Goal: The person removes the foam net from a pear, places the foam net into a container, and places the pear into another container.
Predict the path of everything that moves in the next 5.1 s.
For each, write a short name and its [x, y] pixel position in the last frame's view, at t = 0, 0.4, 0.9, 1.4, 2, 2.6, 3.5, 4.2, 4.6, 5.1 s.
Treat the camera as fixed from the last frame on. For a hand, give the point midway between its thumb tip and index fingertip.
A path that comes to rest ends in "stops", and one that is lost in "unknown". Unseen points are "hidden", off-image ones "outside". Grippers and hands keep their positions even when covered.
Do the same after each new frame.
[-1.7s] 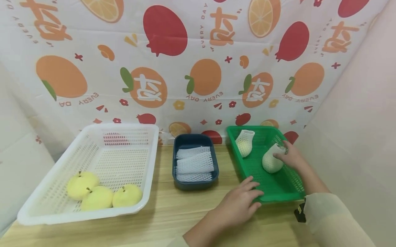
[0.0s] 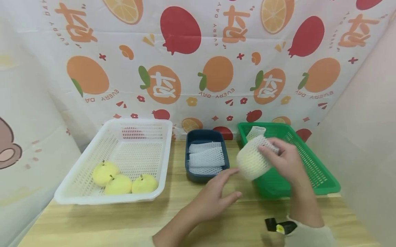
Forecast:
yellow pear: [251, 163] [207, 199] [203, 206] [205, 206] [204, 206] [204, 205] [204, 202] stops
white foam net: [256, 156] [208, 191] [202, 198] [204, 199] [204, 197] [204, 197] [204, 193] [204, 182] [204, 180] [204, 178]
left hand: [230, 182] [190, 184] [196, 194] [196, 200] [197, 193] [196, 191] [192, 182] [191, 182] [193, 182] [196, 184]
right hand: [249, 147] [197, 182] [190, 194] [192, 195] [193, 193] [195, 191] [193, 188] [192, 182] [189, 186] [190, 185]

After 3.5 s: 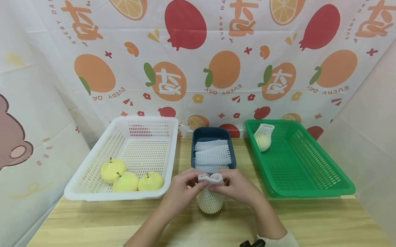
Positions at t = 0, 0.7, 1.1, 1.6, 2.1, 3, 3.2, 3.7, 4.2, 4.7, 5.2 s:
white foam net: [210, 192] [210, 181] [210, 178] [209, 177] [208, 170] [217, 148] [216, 152] [214, 159] stops
left hand: [198, 181] [197, 180] [198, 180] [201, 182] [201, 171] [190, 146] [195, 149] [203, 162] [204, 168] stops
right hand: [198, 187] [198, 180] [194, 184] [196, 183] [195, 181] [220, 149] [218, 153] [213, 163] [209, 154] [203, 168] [203, 168]

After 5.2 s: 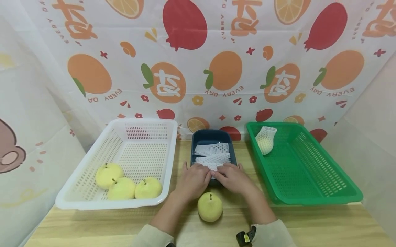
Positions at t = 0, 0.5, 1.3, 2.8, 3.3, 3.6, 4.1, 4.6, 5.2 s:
yellow pear: [210, 207] [209, 207] [212, 200] [211, 158] [170, 153] [149, 154] [153, 165] [155, 169] [156, 169]
white foam net: [212, 165] [218, 172] stops
left hand: [202, 173] [202, 171] [205, 160] [194, 149] [162, 147] [142, 151] [144, 165] stops
right hand: [203, 173] [198, 193] [201, 190] [203, 157] [158, 157] [143, 163] [155, 163] [155, 164] [157, 165]

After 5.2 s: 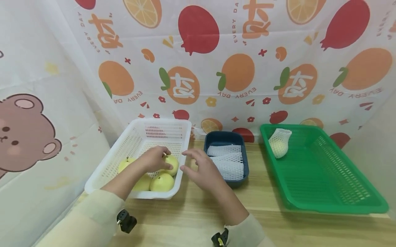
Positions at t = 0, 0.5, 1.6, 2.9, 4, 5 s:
yellow pear: [278, 148] hidden [280, 148] [251, 175] [225, 194] [222, 204]
white foam net: [280, 141] hidden [279, 143] [255, 170] [226, 187] [223, 198]
left hand: [160, 163] [163, 153] [278, 189] [217, 177] [221, 181] [213, 196]
right hand: [170, 161] [222, 121] [270, 135] [250, 159] [218, 175] [214, 193]

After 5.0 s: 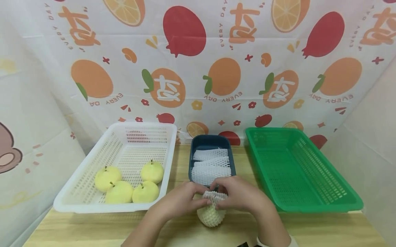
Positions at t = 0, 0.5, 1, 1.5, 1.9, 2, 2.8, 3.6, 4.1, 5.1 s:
white foam net: [212, 207] [214, 206] [213, 206] [212, 204] [211, 202] [211, 202] [211, 196] [214, 183] [209, 177] [205, 172]
left hand: [201, 205] [202, 203] [202, 200] [201, 199] [202, 194] [202, 193] [202, 184] [201, 181] [197, 175] [194, 166]
right hand: [202, 202] [207, 202] [203, 196] [200, 192] [201, 192] [202, 192] [200, 194] [196, 185] [197, 187] [193, 181]

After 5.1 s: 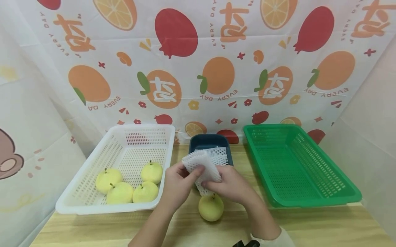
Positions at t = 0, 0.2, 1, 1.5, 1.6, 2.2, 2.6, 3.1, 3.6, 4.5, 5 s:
yellow pear: [211, 207] [211, 207] [211, 207] [211, 207] [211, 207] [211, 207] [211, 207] [211, 207] [211, 207] [214, 191] [214, 183]
white foam net: [202, 169] [204, 162] [217, 142] [218, 140] [219, 143] [218, 151] [216, 150] [218, 152] [210, 152] stops
left hand: [192, 164] [189, 156] [203, 141] [204, 138] [204, 142] [202, 156] [202, 151] [204, 149] [200, 168] [209, 179] [208, 178]
right hand: [191, 180] [195, 172] [217, 147] [214, 146] [213, 147] [213, 148] [212, 149] [204, 167] [202, 195] [204, 181] [204, 173]

